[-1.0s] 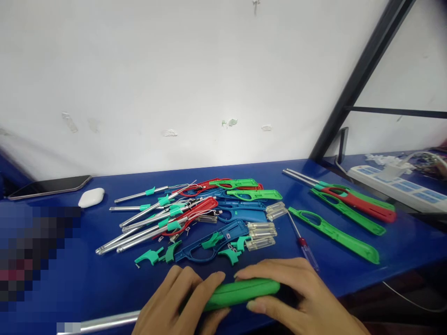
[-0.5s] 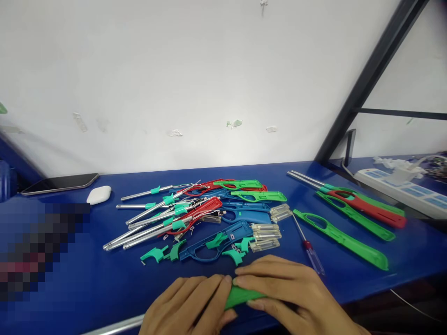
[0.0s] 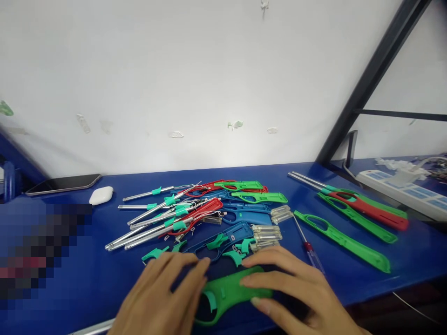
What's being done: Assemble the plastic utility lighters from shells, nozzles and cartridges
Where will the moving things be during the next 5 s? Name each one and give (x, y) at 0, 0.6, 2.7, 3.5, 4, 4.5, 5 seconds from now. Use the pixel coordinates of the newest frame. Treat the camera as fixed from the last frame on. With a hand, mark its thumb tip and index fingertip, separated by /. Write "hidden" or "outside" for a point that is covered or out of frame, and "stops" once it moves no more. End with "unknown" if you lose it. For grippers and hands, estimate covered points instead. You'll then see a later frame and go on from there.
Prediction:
assembled green utility lighter: (196, 301) (188, 302) (196, 291) stops
screwdriver with purple-red handle: (308, 248) (309, 244) (361, 252) (348, 251) (349, 249) (351, 251) (330, 273)
right hand: (252, 292)/(240, 284) (305, 249)/(305, 246) (381, 249)/(370, 227) (366, 245)/(353, 223) (365, 239)/(349, 220) (369, 248)/(355, 226) (326, 287)/(307, 254)

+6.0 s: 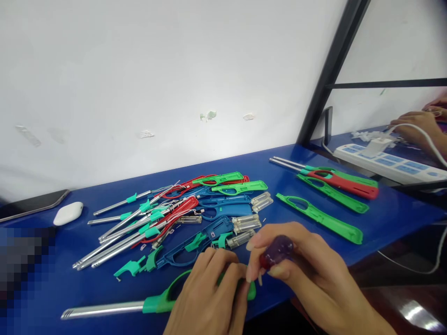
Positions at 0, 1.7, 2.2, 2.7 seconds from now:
screwdriver with purple-red handle: (270, 259) hidden hidden (256, 264)

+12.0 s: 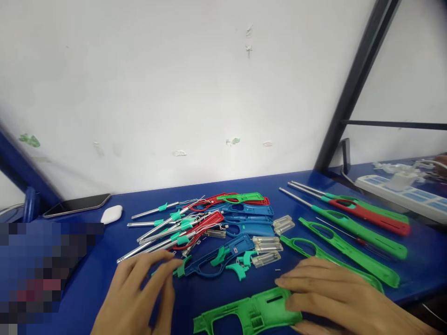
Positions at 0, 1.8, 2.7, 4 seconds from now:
metal nozzle with teal collar and wires: (172, 245) hidden (170, 324) (169, 326)
right hand: (296, 328)/(284, 309) (303, 321)/(285, 308) (303, 315)/(283, 306) (302, 315)/(282, 304)

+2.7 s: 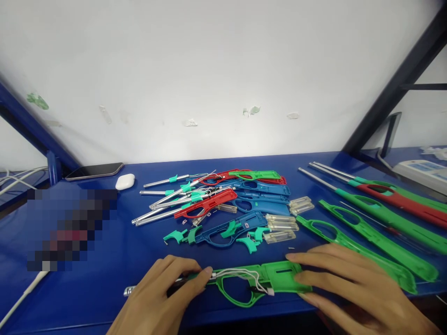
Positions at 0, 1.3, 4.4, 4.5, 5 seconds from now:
left hand: (174, 285)/(211, 269) (184, 282)/(219, 267) unknown
right hand: (312, 289)/(292, 279) (311, 290)/(292, 277) (275, 277)/(270, 278) stops

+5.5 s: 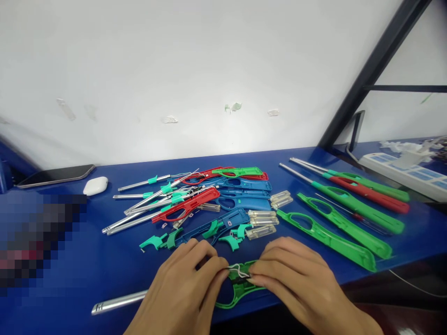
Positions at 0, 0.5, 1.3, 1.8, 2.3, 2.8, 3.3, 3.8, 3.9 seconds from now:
teal plastic trigger: (230, 242) (230, 242) (230, 242) (231, 242) (223, 254) (227, 280) (231, 283) stops
left hand: (218, 264)/(228, 276) (218, 264)/(232, 265) (215, 266)/(229, 274) (215, 242)/(225, 246) (203, 249)/(210, 252) (211, 276)/(217, 274) (206, 275)/(218, 289) (205, 274)/(219, 287) (206, 273)/(219, 285)
right hand: (255, 276)/(249, 277) (255, 275)/(250, 280) (253, 283)/(248, 283) (250, 286)/(248, 285) (250, 283)/(247, 282) (250, 283)/(249, 283) (252, 287)/(250, 288) stops

